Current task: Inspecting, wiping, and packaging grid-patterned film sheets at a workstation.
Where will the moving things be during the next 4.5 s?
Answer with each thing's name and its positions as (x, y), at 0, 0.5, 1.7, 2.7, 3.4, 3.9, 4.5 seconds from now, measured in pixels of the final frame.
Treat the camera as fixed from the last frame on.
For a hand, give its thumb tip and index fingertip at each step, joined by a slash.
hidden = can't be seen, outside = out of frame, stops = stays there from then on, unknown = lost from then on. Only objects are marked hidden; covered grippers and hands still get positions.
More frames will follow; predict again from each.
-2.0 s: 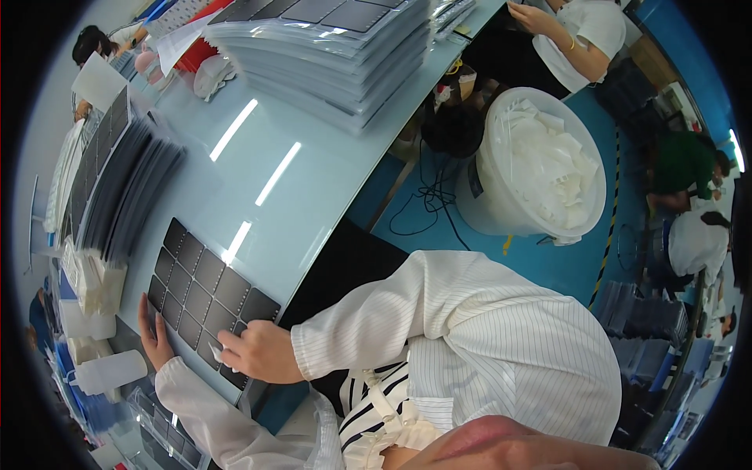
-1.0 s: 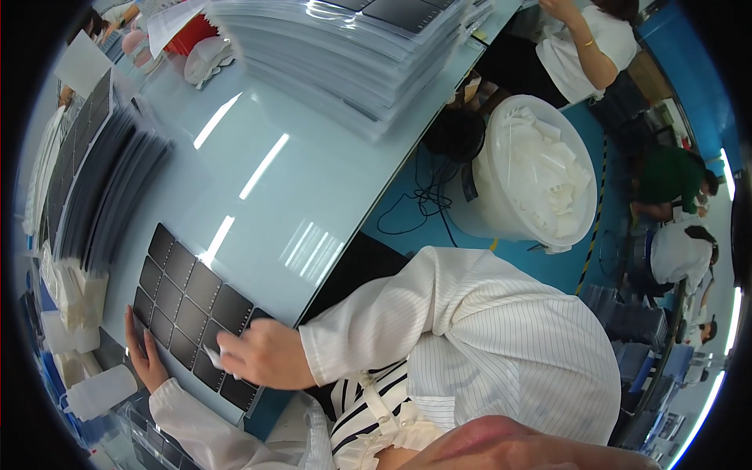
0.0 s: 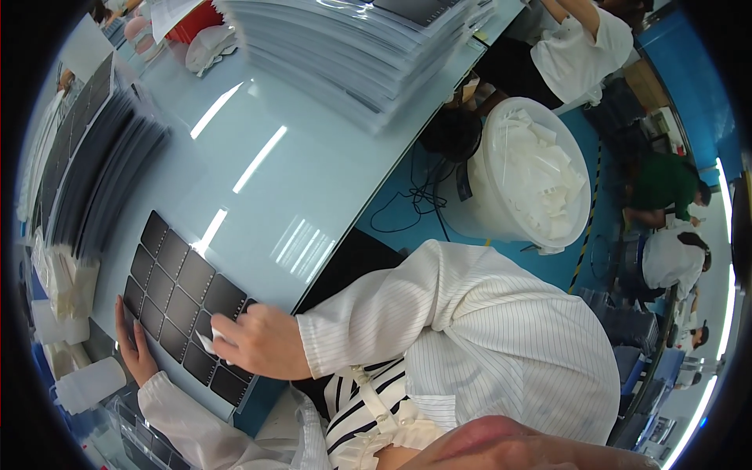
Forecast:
crumpled white wipe: (210, 341) (219, 359) (210, 326) (211, 364) (186, 272) (180, 263) (193, 349)
right hand: (237, 350)/(234, 339) (243, 365)/(234, 356) (233, 337)/(222, 322) (232, 374)/(211, 361) (207, 293)/(206, 282) (199, 262)/(188, 247) (219, 333)/(198, 335)

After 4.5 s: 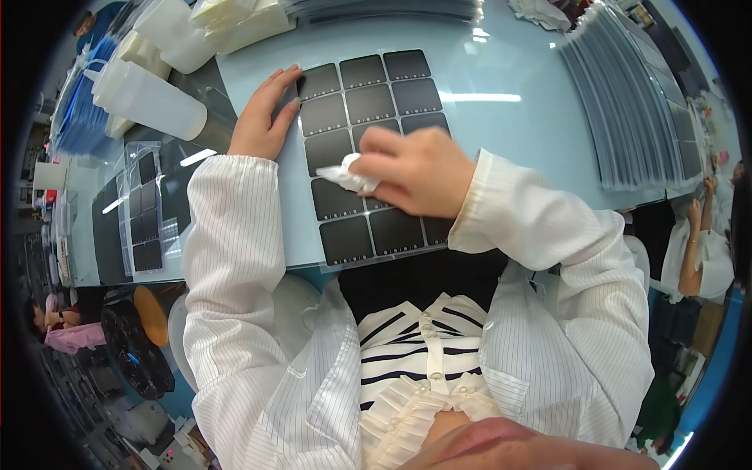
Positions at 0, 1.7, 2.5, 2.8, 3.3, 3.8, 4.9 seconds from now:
black grid-patterned film sheet: (376, 152) (376, 152) (376, 152) (376, 152) (392, 152) (384, 152) (673, 103)
crumpled white wipe: (350, 175) (456, 43) (541, 87) stops
left hand: (294, 103)/(298, 72) (303, 111)/(293, 62) (290, 106)/(291, 61) (292, 104)/(292, 61) (291, 105)/(290, 63) (283, 100)/(281, 61) (277, 99)/(276, 66)
right hand: (383, 187)/(366, 169) (447, 69)/(452, 55) (515, 222)/(504, 185) (479, 217)/(470, 192) (464, 215)/(458, 208) (431, 243)/(445, 188) (706, 185)/(710, 175)

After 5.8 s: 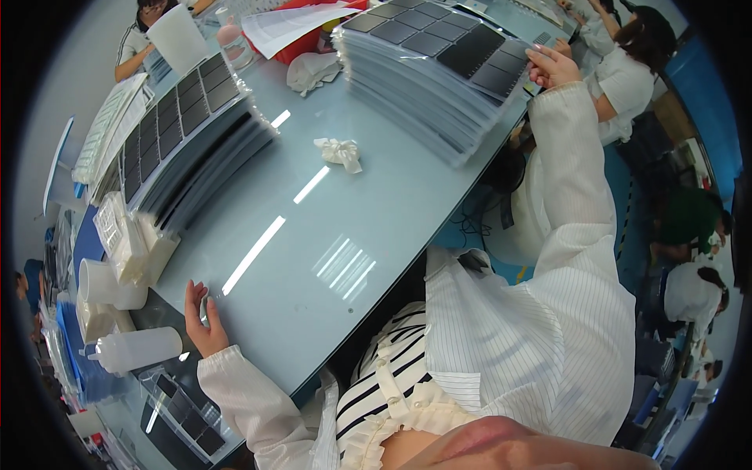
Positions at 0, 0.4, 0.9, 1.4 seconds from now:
right hand: (527, 50)/(532, 46) (538, 50)/(557, 35) (440, 130)/(441, 86) (384, 173)/(378, 140)

